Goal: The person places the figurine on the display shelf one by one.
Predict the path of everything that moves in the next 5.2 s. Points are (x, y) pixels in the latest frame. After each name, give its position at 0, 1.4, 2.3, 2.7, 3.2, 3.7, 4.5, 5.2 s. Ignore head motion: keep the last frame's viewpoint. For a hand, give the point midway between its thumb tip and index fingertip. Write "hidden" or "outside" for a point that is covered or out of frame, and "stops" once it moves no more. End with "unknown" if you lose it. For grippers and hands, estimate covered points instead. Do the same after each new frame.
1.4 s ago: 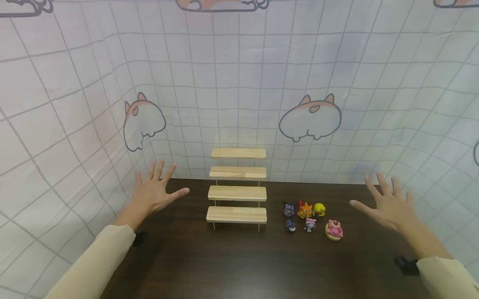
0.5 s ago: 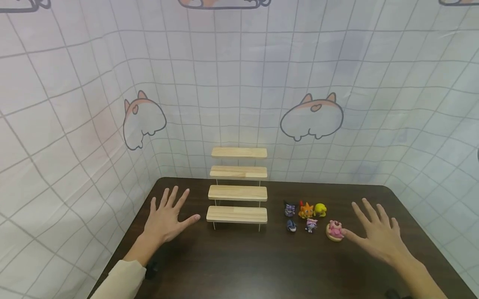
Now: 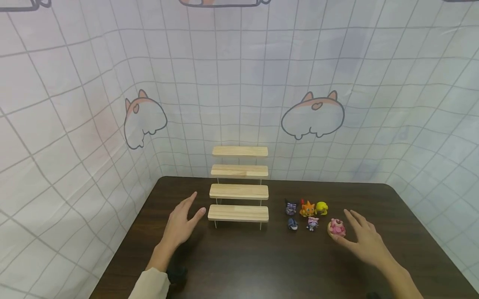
pink bear figurine on round base: (337, 228) (337, 228) (336, 227) (337, 226) (338, 225) (335, 220) (318, 213) (296, 207)
left hand: (201, 198) (210, 201) (212, 204) stops
right hand: (334, 219) (332, 219) (330, 221) (331, 221) (332, 221) (329, 215) (314, 209) (293, 204)

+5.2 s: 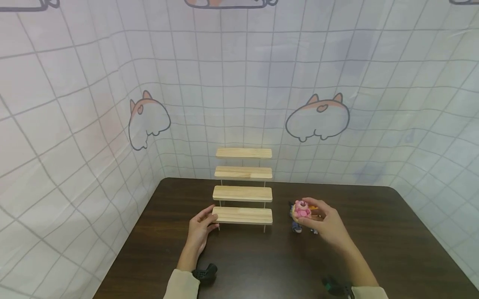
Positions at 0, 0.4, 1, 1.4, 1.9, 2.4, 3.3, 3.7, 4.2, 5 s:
pink bear figurine on round base: (302, 210) (290, 207) (268, 200) (254, 197) (241, 193) (233, 191) (227, 190) stops
right hand: (297, 206) (286, 203) (264, 197) (250, 194) (238, 189) (230, 188) (225, 187) (224, 186) (223, 186) (229, 188)

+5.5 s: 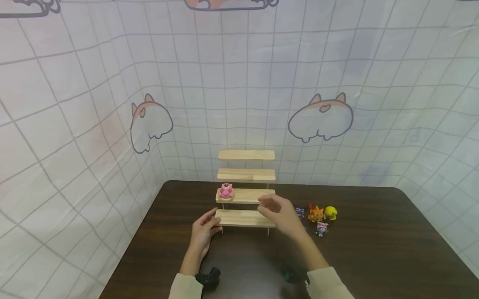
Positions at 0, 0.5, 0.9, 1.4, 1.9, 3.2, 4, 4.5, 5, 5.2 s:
lilac figurine with pink bow: (321, 228) (321, 228) (321, 228) (321, 228) (321, 228) (321, 229) (321, 221) (318, 217) (310, 215) (307, 215)
right hand: (257, 202) (294, 205) (313, 203) (322, 210) (321, 219) (316, 223) (316, 216) (313, 212) (305, 210) (303, 210)

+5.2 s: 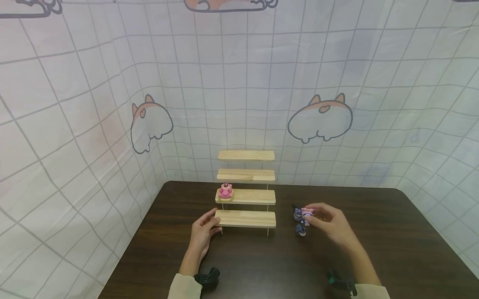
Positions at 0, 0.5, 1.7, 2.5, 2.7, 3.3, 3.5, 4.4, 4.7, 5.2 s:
lilac figurine with pink bow: (307, 215) (296, 217) (265, 204) (249, 193) stops
right hand: (302, 210) (292, 212) (262, 201) (247, 187) stops

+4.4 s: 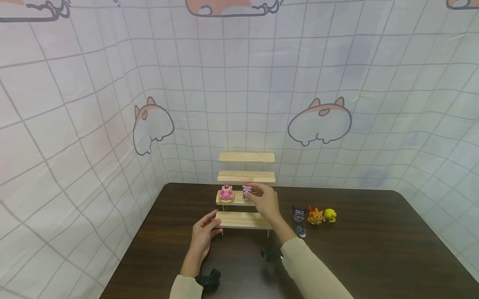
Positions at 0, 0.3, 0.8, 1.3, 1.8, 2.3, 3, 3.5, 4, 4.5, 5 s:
right hand: (244, 187) (244, 187) (247, 187) (270, 197) (295, 207) (302, 213) (297, 223) (296, 225) (296, 226) (294, 225) (294, 222)

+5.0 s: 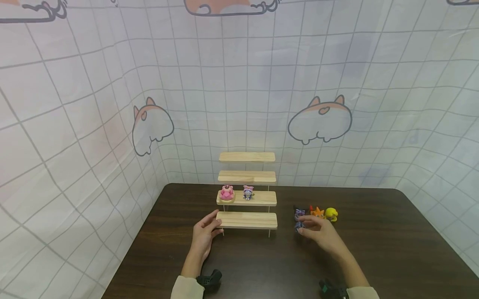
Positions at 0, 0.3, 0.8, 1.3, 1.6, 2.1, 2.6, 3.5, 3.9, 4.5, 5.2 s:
small dark blue figurine: (299, 225) (298, 223) (295, 219) (291, 219) (290, 218) (280, 214) (270, 199) (267, 194) stops
right hand: (295, 221) (295, 219) (292, 216) (288, 215) (287, 213) (277, 210) (268, 195) (264, 190) stops

